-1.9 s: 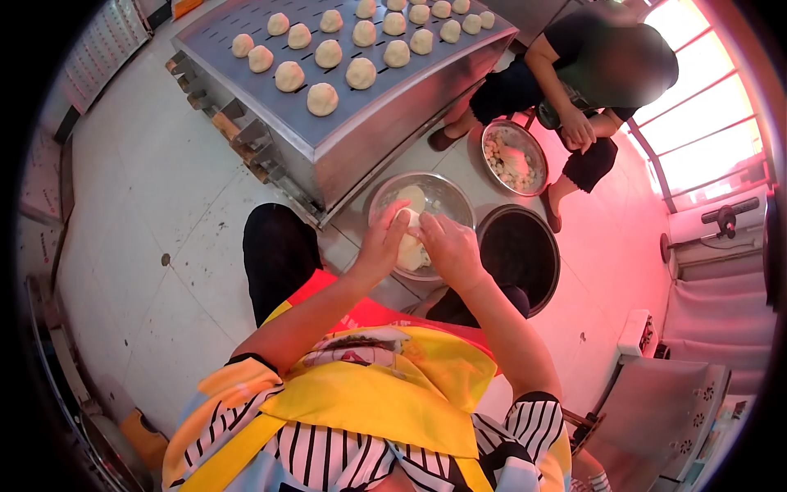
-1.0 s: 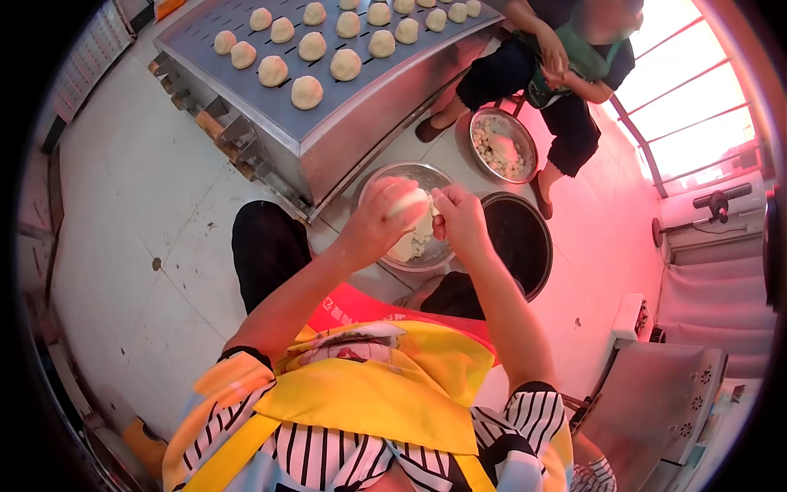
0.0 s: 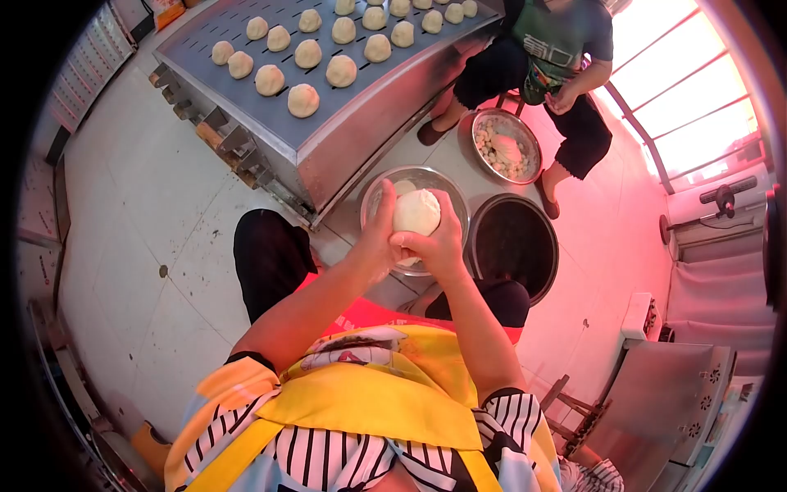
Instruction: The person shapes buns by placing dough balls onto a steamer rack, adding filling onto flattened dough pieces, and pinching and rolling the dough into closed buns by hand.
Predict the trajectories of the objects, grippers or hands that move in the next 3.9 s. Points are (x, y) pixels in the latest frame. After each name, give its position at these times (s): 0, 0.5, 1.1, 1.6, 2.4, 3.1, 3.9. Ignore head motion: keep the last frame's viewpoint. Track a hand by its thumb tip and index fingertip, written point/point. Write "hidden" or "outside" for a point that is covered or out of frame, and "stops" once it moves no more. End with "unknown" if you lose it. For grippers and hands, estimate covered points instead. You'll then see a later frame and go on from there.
round white dough bun: (416, 214) (421, 220) (408, 218) (409, 211) (409, 214) (404, 221) (403, 239)
left hand: (380, 181)/(424, 199) (395, 189)/(433, 222) (381, 177)/(423, 215) (377, 173)/(418, 207) (378, 175)/(419, 204) (374, 179)/(422, 199) (382, 197)/(422, 222)
right hand: (389, 240)/(415, 192) (405, 239)/(419, 201) (389, 232)/(408, 195) (377, 229)/(407, 187) (381, 230)/(408, 184) (383, 234)/(404, 189) (387, 252)/(397, 206)

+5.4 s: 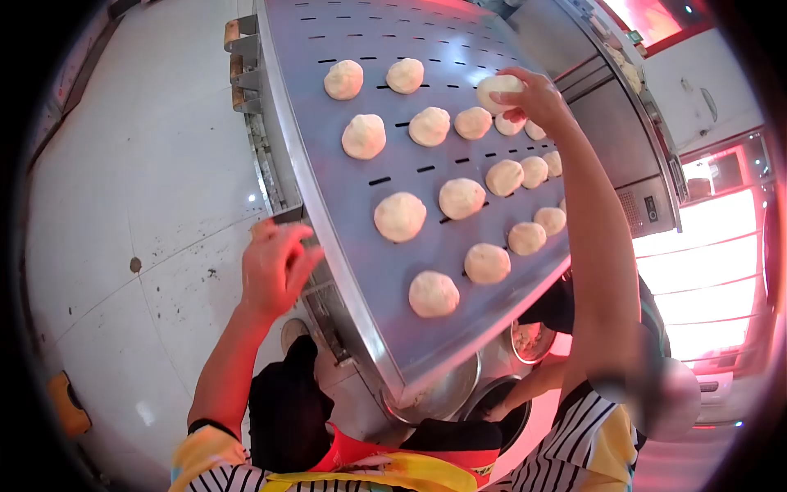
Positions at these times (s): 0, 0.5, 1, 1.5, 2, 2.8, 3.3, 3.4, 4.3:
round white dough bun: (499, 93) (450, 76) (445, 82) (446, 78) (445, 83) (460, 81) stops
white dough wrapper: hidden hidden hidden hidden hidden hidden (489, 434) (480, 414) (564, 454)
left hand: (318, 250)/(307, 236) (316, 252)/(312, 235) (312, 251)/(312, 237) (311, 253)/(311, 239) (312, 251)/(312, 238) (302, 241)/(304, 240) (493, 418)/(493, 415) (471, 403)/(469, 401) (474, 379)/(466, 376)
right hand: (495, 95)/(498, 78) (447, 82)/(446, 68) (449, 87)/(438, 72) (442, 82)/(443, 65) (445, 89)/(438, 72) (600, 203)/(613, 166) (441, 381)/(447, 373) (417, 385)/(424, 378) (512, 404)/(505, 395)

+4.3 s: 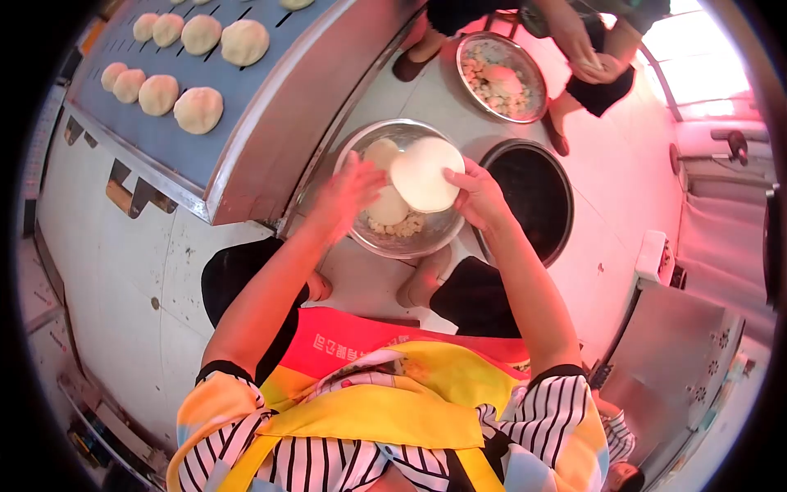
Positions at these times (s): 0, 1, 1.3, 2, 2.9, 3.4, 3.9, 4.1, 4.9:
white dough wrapper: (427, 175) (426, 192) (442, 199) (550, 385) outside outside outside outside (410, 469)
dark red filling ball: hidden (505, 250) (507, 245) (475, 254) (397, 317) (394, 298) stops
left hand: (352, 156)/(372, 162) (430, 165)/(437, 162) (440, 170)/(449, 169) (474, 251)/(483, 225) (401, 311)/(402, 274) (397, 291)/(398, 261) (397, 287)/(395, 257) (398, 289)/(401, 257) (386, 290)/(401, 263)
right hand: (448, 163)/(438, 157) (502, 245)/(498, 242) (499, 242)/(501, 235) (474, 276)/(486, 238) (424, 287)/(429, 285) (421, 281)/(424, 274) (423, 287)/(421, 281) (418, 295)/(413, 288) (416, 290)/(419, 280)

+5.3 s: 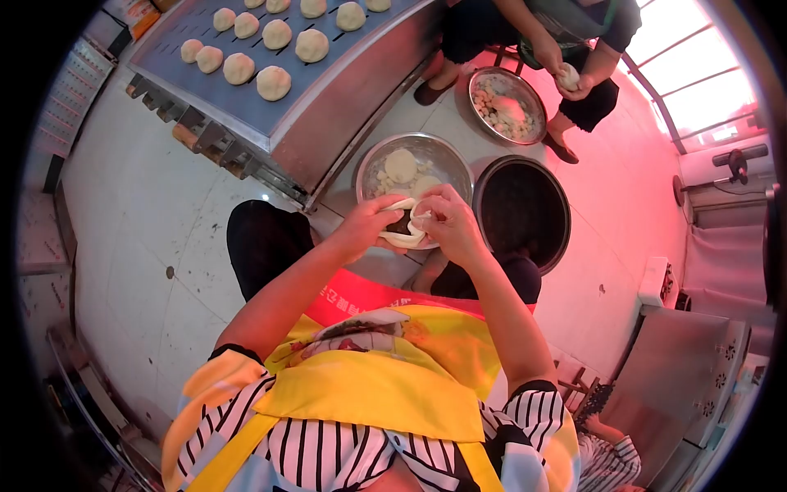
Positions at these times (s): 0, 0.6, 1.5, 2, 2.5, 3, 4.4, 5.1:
left hand: (402, 210)/(413, 202) (400, 214)/(406, 203) (395, 215)/(402, 207) (399, 203)/(410, 199) (366, 173)/(400, 188) (386, 170)/(412, 202) (401, 173)/(426, 203) (384, 168)/(419, 188)
right hand: (417, 220)/(418, 214) (406, 224)/(406, 217) (410, 222)/(417, 217) (407, 217)/(410, 211) (399, 216)/(400, 209) (395, 226)/(398, 218) (384, 215)/(390, 192) (381, 202)/(390, 179)

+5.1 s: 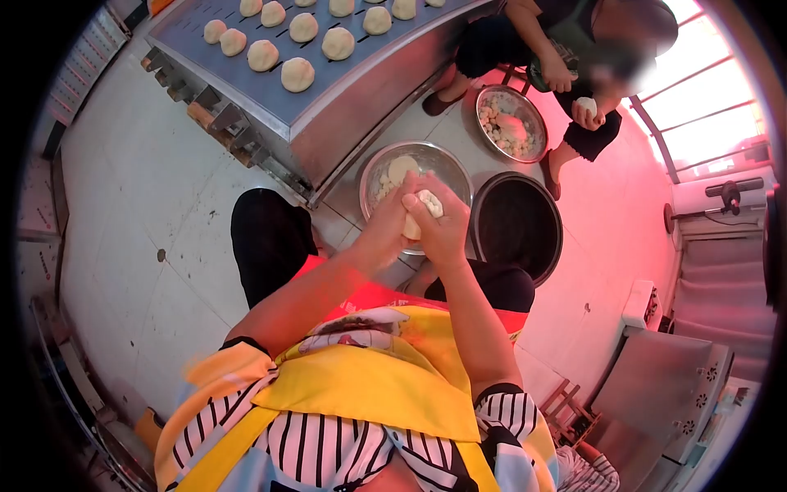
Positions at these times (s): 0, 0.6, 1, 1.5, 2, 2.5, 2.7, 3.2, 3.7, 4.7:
white dough wrapper: (421, 213) (423, 214) (426, 215) (446, 217) (451, 224) (456, 220) (456, 221) (450, 225) (446, 221) (439, 217)
left hand: (410, 170)/(438, 192) (406, 170)/(434, 188) (415, 175)/(438, 193) (439, 178)/(456, 192) (445, 187)/(456, 197) (449, 182)/(462, 193) (451, 186)/(462, 196) (447, 190)/(460, 198) (435, 187)/(453, 196) (429, 166)/(467, 197)
right hand: (402, 201)/(411, 181) (405, 204)/(412, 185) (410, 202)/(416, 194) (432, 205)/(433, 187) (444, 208)/(440, 190) (442, 214)/(442, 189) (445, 211)/(445, 189) (444, 211)/(441, 188) (431, 202)/(436, 184) (455, 206)/(460, 195)

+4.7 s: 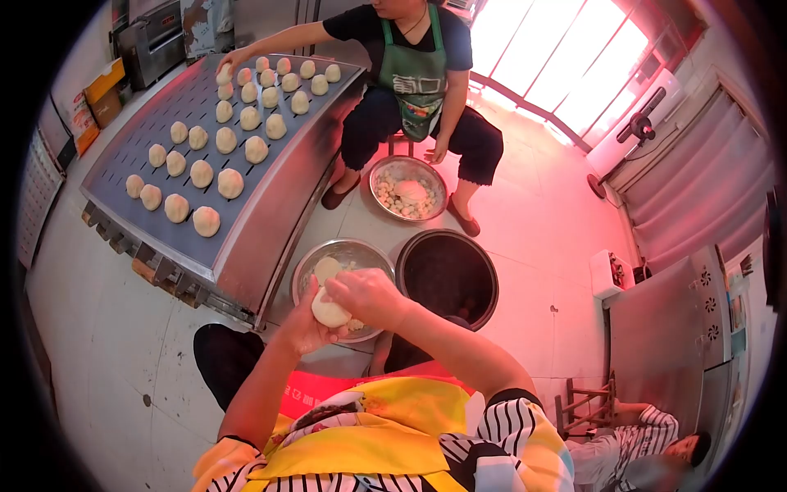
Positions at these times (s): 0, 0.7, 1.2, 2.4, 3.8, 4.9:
white dough wrapper: (331, 307) (309, 280) (312, 288) (321, 298) (342, 305) (289, 320)
left hand: (310, 272)/(349, 284) (324, 293)/(308, 266) (288, 277)/(311, 268) (297, 275)/(334, 288) (314, 277)/(349, 283) (257, 288)/(299, 292)
right hand: (339, 295)/(338, 286) (333, 264)/(336, 272) (347, 269)/(343, 255) (303, 319)/(311, 280) (327, 328)/(344, 280) (274, 350)/(273, 299)

